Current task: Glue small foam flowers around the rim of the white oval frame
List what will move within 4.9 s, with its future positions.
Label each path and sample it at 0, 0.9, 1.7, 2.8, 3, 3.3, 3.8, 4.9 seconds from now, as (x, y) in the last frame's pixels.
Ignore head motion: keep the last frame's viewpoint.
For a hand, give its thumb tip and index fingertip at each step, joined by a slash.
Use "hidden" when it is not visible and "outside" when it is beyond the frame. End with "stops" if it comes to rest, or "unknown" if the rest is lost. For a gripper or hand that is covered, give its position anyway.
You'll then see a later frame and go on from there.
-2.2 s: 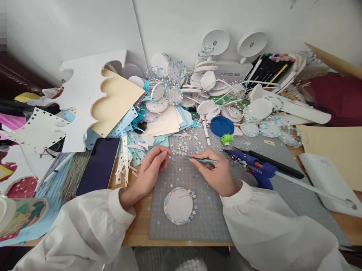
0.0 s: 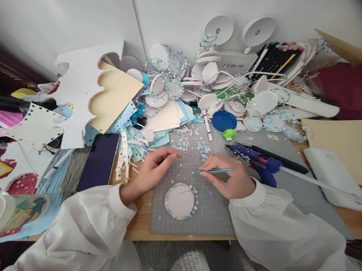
teal tweezers: (214, 171) (216, 159) (211, 158) (172, 189) (166, 186) (160, 181) (162, 183) (168, 188)
blue hot glue gun: (258, 159) (258, 159) (258, 159) (258, 159) (258, 159) (258, 159) (252, 139) (220, 147)
small blue foam flower: (192, 172) (188, 167) (186, 167) hidden hidden hidden hidden (184, 160)
left hand: (177, 154)/(181, 159) (188, 176)/(189, 168) (184, 170)/(185, 171) (177, 159)/(173, 177) (176, 158)/(174, 177) (176, 156)/(169, 175) (179, 158)/(172, 178) (185, 166)/(176, 185)
right hand: (203, 173)/(205, 174) (208, 159)/(212, 160) (205, 157)/(209, 159) (185, 190)/(176, 189) (225, 197)/(219, 194) (261, 185)/(277, 180) (235, 155)/(255, 153) (217, 158)/(222, 155)

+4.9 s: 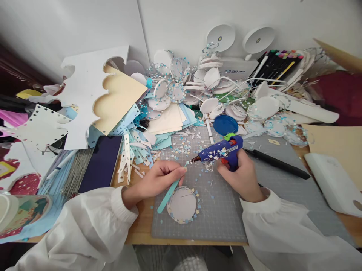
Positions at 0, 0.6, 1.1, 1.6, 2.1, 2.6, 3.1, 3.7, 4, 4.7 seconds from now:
teal tweezers: (171, 191) (171, 192) (171, 192) (170, 193) (170, 192) (172, 194) (185, 197) (206, 162) (203, 165) (203, 165)
blue hot glue gun: (222, 151) (222, 151) (221, 151) (246, 147) (249, 159) stops
small blue foam flower: (187, 163) (188, 163) (188, 164) hidden hidden hidden hidden (190, 178) (189, 184) (189, 183)
left hand: (188, 169)/(179, 188) (188, 170)/(179, 189) (187, 170)/(178, 189) (185, 168)/(178, 187) (184, 167)/(179, 187) (183, 165)/(184, 184) (183, 164)/(168, 185) (180, 189)/(170, 194) (181, 188)/(171, 193) (184, 186)/(171, 193)
right hand: (219, 162)/(224, 159) (220, 162)/(223, 156) (220, 161)/(222, 153) (231, 156)/(243, 150) (247, 168)/(256, 163) (223, 191)/(219, 187) (186, 185)/(177, 186) (204, 164)/(203, 163) (201, 168)/(202, 167) (200, 168)/(201, 167)

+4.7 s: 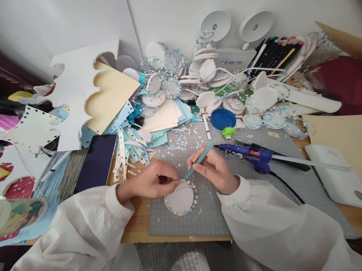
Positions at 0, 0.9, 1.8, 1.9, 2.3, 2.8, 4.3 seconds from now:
teal tweezers: (199, 161) (198, 161) (213, 150) (218, 151) (207, 161) (202, 167) (209, 159)
left hand: (180, 183)/(167, 191) (182, 183)/(168, 192) (182, 185)/(172, 192) (183, 186)/(172, 192) (181, 175)/(174, 184) (167, 152)/(171, 166) (179, 167)/(180, 169)
right hand: (195, 165)/(196, 163) (195, 166)/(195, 165) (202, 155)/(204, 152) (204, 153)/(208, 150) (194, 162)/(196, 161) (191, 168)/(191, 171) (199, 160)/(203, 160)

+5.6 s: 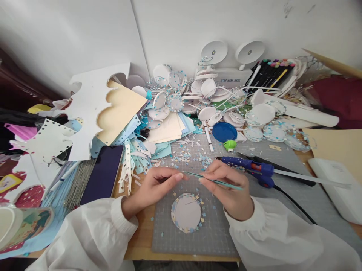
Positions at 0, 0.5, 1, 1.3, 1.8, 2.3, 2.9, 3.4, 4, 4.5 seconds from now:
teal tweezers: (214, 181) (194, 203) (167, 196) (160, 195) (160, 196) (163, 198) (166, 201) (167, 201) (167, 201) (170, 203)
blue hot glue gun: (252, 166) (252, 166) (252, 166) (252, 166) (249, 166) (258, 155) (228, 166) (227, 167) (225, 167) (256, 159)
left hand: (183, 175)/(187, 184) (187, 181)/(173, 197) (177, 170)/(176, 183) (175, 174)/(171, 187) (177, 176)/(171, 189) (179, 179)/(174, 190) (181, 183)/(177, 194) (183, 184)/(179, 195) (182, 184)/(178, 194) (182, 181)/(181, 193)
right hand: (203, 180)/(205, 181) (193, 198)/(185, 202) (212, 187)/(203, 182) (246, 198)/(242, 194) (251, 180)/(258, 172) (238, 162)/(251, 168) (223, 173)/(229, 181) (223, 174)/(232, 184) (222, 173)/(228, 181) (247, 167)/(253, 160)

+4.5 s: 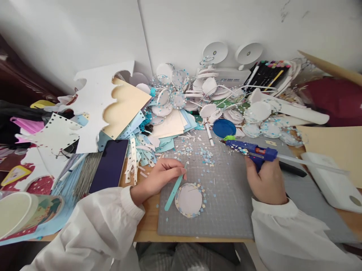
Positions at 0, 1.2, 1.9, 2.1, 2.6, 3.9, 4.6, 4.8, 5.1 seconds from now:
teal tweezers: (175, 190) (202, 187) (205, 164) stops
left hand: (186, 170)/(185, 181) (184, 161)/(172, 178) (185, 188)/(174, 192) stops
right hand: (245, 158)/(251, 153) (196, 175)/(185, 176) (201, 165)/(201, 167) (200, 165)/(200, 167) (202, 165)/(202, 167) (200, 166)/(201, 168) stops

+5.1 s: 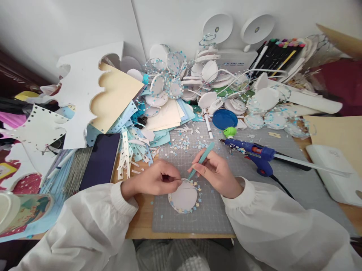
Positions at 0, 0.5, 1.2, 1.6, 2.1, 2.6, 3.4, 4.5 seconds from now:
teal tweezers: (201, 161) (200, 161) (252, 150) (235, 163) (237, 163) (245, 167) (216, 166) (216, 160)
white oval frame with flowers on its rim: (184, 196) (184, 196) (187, 197) (190, 192) (188, 195) (188, 202) stops
left hand: (183, 185)/(166, 188) (182, 184)/(166, 187) (183, 184)/(170, 191) (187, 185)/(174, 190) (185, 184)/(168, 188) (190, 179)/(176, 184) (187, 174)/(187, 176) (185, 174)/(187, 176)
right hand: (194, 164)/(195, 165) (193, 163)/(195, 164) (226, 152)/(233, 147) (222, 162)/(222, 162) (222, 162)/(223, 162) (222, 164)/(226, 166) (203, 167)/(207, 168) (204, 162)/(208, 164)

